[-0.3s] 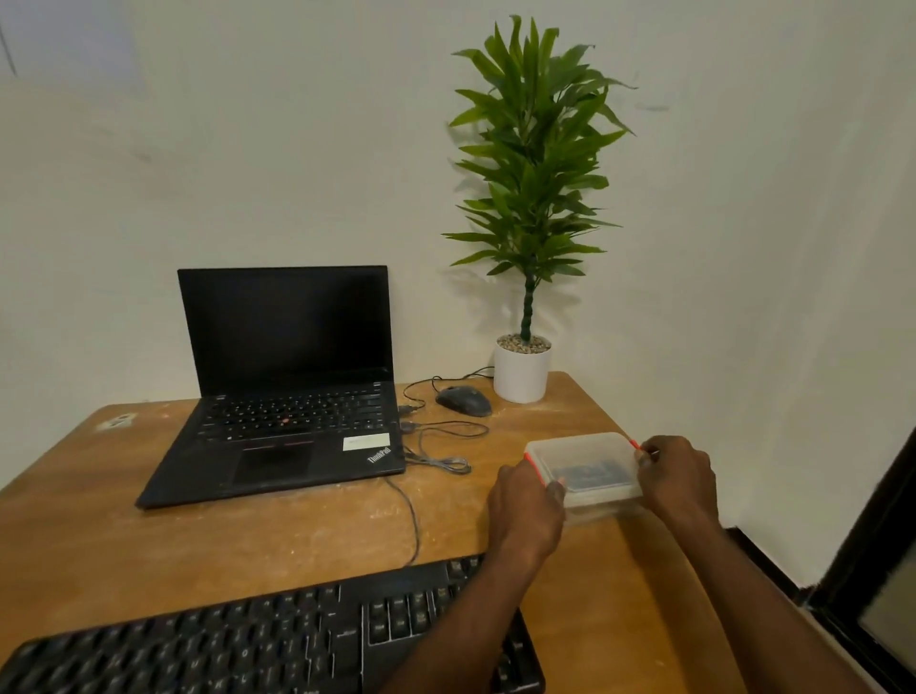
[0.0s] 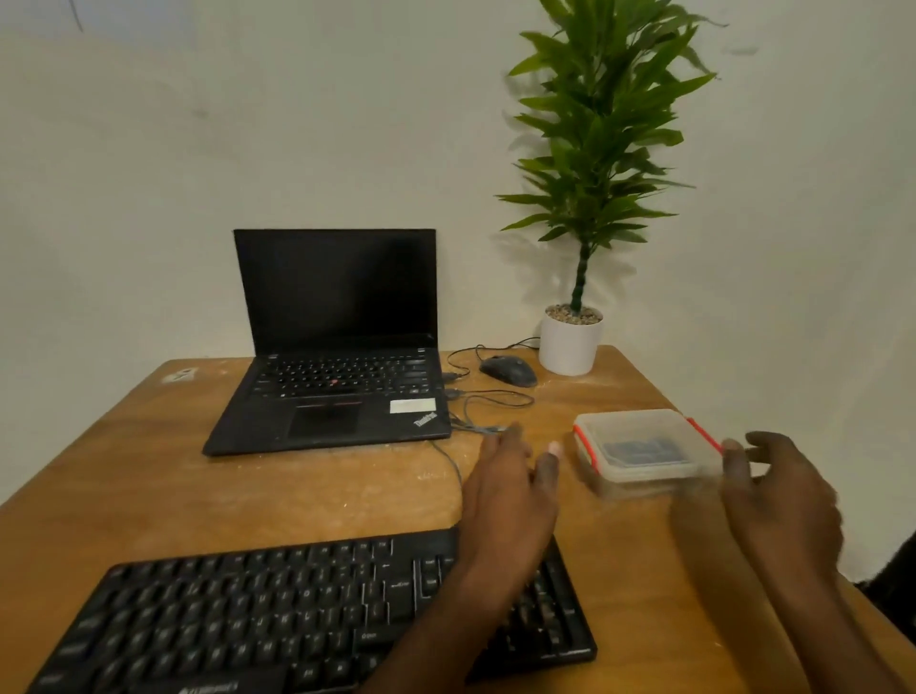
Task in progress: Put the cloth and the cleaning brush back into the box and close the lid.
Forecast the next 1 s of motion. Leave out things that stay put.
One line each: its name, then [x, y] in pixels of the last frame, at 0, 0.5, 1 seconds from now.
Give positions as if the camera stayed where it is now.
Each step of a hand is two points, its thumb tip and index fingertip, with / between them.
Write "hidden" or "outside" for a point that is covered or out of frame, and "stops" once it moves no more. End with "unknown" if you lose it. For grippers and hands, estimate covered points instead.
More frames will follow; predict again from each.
black external keyboard: [326, 615] [318, 630] [322, 563]
left hand: [552, 436]/[530, 414] outside/[71, 584] [178, 660]/[111, 531]
right hand: [734, 441]/[750, 438] [488, 657]/[545, 556] [474, 607]/[519, 513]

